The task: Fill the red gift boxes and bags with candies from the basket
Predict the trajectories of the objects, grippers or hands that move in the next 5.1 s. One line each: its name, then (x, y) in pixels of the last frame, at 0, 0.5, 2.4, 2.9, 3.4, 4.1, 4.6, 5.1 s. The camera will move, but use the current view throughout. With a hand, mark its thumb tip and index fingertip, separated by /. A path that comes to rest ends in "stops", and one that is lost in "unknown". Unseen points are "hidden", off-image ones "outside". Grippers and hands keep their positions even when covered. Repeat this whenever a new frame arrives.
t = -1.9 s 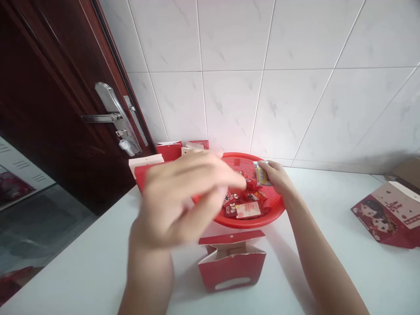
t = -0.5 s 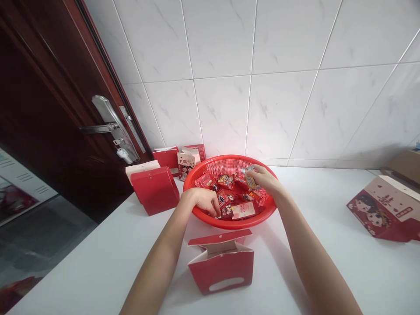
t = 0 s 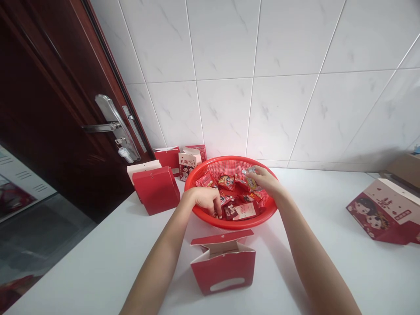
silver and yellow snack packet: (251, 179) (246, 172) (249, 169) (249, 169) (247, 169) (251, 170) stops
red candy packet with white lettering: (217, 213) (237, 167) (237, 166) (239, 164) (237, 161) (241, 164) stops
left hand: (214, 215)/(222, 219) (231, 172)/(234, 167) (235, 164)/(234, 170) (239, 171)/(235, 175) (237, 167)/(238, 168) (215, 199)/(218, 196) (218, 203)/(212, 206) (217, 201)/(213, 202)
right hand: (244, 174)/(247, 174) (238, 170)/(238, 165) (237, 162)/(241, 161) (240, 160)/(244, 162) (237, 162)/(239, 160) (242, 162)/(247, 162) stops

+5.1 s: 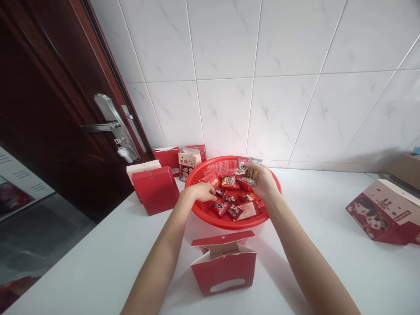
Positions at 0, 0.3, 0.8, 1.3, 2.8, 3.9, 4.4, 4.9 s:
silver and yellow snack packet: (251, 172) (251, 172) (250, 171) (252, 170) (267, 176) (262, 177) stops
red candy packet with white lettering: (242, 167) (242, 167) (242, 168) (242, 168) (255, 182) (250, 182) stops
left hand: (217, 202)/(213, 202) (216, 203)/(215, 203) (216, 205)/(215, 203) (216, 198)/(214, 196) (218, 197)/(219, 197) (189, 187)/(187, 181) stops
right hand: (242, 164)/(246, 163) (242, 164)/(247, 163) (241, 163)/(247, 163) (243, 163)/(248, 163) (255, 177)/(259, 174) (252, 177)/(256, 174) stops

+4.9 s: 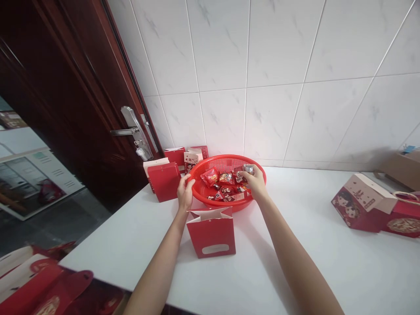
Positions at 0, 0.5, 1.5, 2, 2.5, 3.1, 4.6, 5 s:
silver and yellow snack packet: (248, 170) (248, 170) (256, 167) (262, 165) stops
red candy packet with white lettering: (239, 174) (239, 175) (246, 173) (254, 172) stops
red plastic basket: (227, 183) (227, 183) (238, 184) (239, 186) stops
left hand: (192, 179)/(191, 175) (191, 179)/(191, 176) (203, 186)/(202, 181) (206, 184)/(206, 181) (240, 184)/(240, 179) (226, 184)/(223, 177) (239, 188)/(242, 186) (247, 199)/(249, 198)
right hand: (239, 171)/(244, 169) (239, 172)/(243, 168) (245, 168)/(249, 167) (252, 166)/(255, 165) stops

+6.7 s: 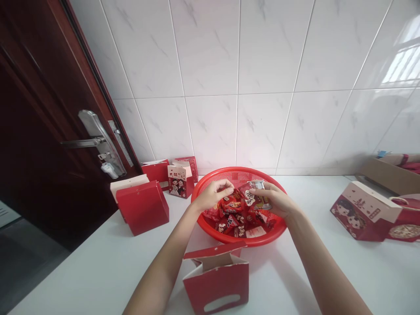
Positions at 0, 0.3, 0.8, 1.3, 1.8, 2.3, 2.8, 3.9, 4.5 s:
silver and yellow snack packet: (259, 190) (261, 191) (260, 192) (258, 188) (257, 186) (270, 182) (280, 180) (303, 259) outside
red candy packet with white lettering: (248, 194) (250, 193) (250, 194) (249, 195) (244, 192) (253, 186) (264, 183) (273, 277) outside
small dark red wrapped candy: (235, 194) (237, 192) (238, 193) (239, 194) (237, 190) (240, 188) (248, 185) hidden hidden
open red gift bag with oval window: (217, 283) (217, 283) (217, 283) (217, 283) (217, 283) (217, 283) (217, 283) (252, 309) outside
left hand: (237, 190)/(233, 193) (236, 190)/(233, 193) (238, 196)/(233, 194) (238, 197)/(237, 188) (242, 194)/(240, 189) (235, 192)/(237, 182) (213, 279)/(213, 279) (245, 284)/(255, 288) outside
right hand: (247, 191)/(250, 191) (248, 190)/(252, 190) (247, 190)/(252, 191) (247, 191)/(250, 187) (241, 191)/(245, 183) (248, 189)/(253, 176) (260, 183)/(262, 172) (283, 287)/(262, 272) (287, 312)/outside

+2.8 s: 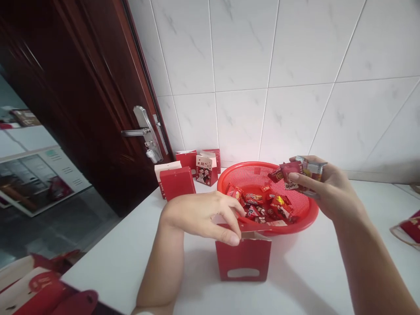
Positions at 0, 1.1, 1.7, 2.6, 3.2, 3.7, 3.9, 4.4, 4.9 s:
silver and yellow snack packet: (311, 172) (332, 239) (315, 302) (277, 230) (279, 216) (279, 202) (281, 199) (284, 181) (281, 176)
red candy packet with white lettering: (292, 174) (299, 249) (279, 285) (262, 240) hidden hidden hidden hidden hidden
open red gift bag with oval window: (243, 255) (273, 279) (274, 299) (268, 261) (268, 261) (272, 260) (273, 258) (277, 265) (277, 265)
left hand: (241, 245)/(240, 247) (268, 258)/(276, 262) (278, 297)/(281, 291) (249, 244)/(260, 238) (249, 242)/(271, 236) (259, 243)/(284, 228) (270, 240)/(289, 224) (273, 188)/(286, 180) (267, 181)/(282, 176)
right hand: (288, 173)/(291, 164) (307, 259)/(289, 243) (309, 281)/(281, 306) (270, 245)/(262, 241) (281, 226)/(276, 211) (275, 194)/(278, 189) (283, 193)/(287, 184) (294, 179)/(304, 178) (294, 181)/(305, 180)

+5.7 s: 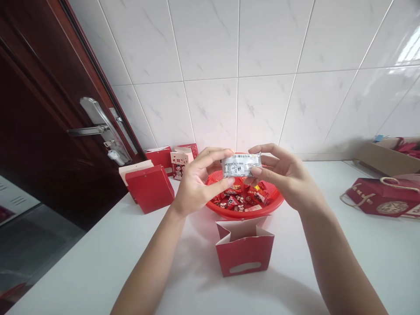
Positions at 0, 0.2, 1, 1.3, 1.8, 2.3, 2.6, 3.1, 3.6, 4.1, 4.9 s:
silver and yellow snack packet: (241, 165) (242, 166) (245, 172) (247, 176) (249, 186) (247, 181) (253, 175) (250, 174) (247, 188) (251, 202) (255, 215)
open red gift bag with oval window: (245, 250) (245, 250) (245, 250) (245, 250) (245, 250) (245, 250) (245, 250) (245, 250) (245, 250) (245, 250) (245, 260)
left hand: (236, 180)/(237, 156) (237, 181)/(239, 156) (237, 186)/(242, 160) (238, 189)/(242, 159) (239, 186)/(241, 158) (236, 182)/(241, 161) (232, 170)/(233, 164) (235, 171)/(233, 159) (235, 178)/(230, 160) (243, 191)/(238, 166) (238, 228)/(243, 228)
right hand: (252, 171)/(250, 156) (252, 172)/(251, 158) (252, 174)/(249, 162) (252, 181)/(247, 173) (252, 194)/(247, 187) (252, 193)/(243, 183) (248, 187)/(247, 169) (249, 183)/(247, 168) (249, 195)/(243, 188) (256, 221)/(256, 207) (256, 232)/(257, 213)

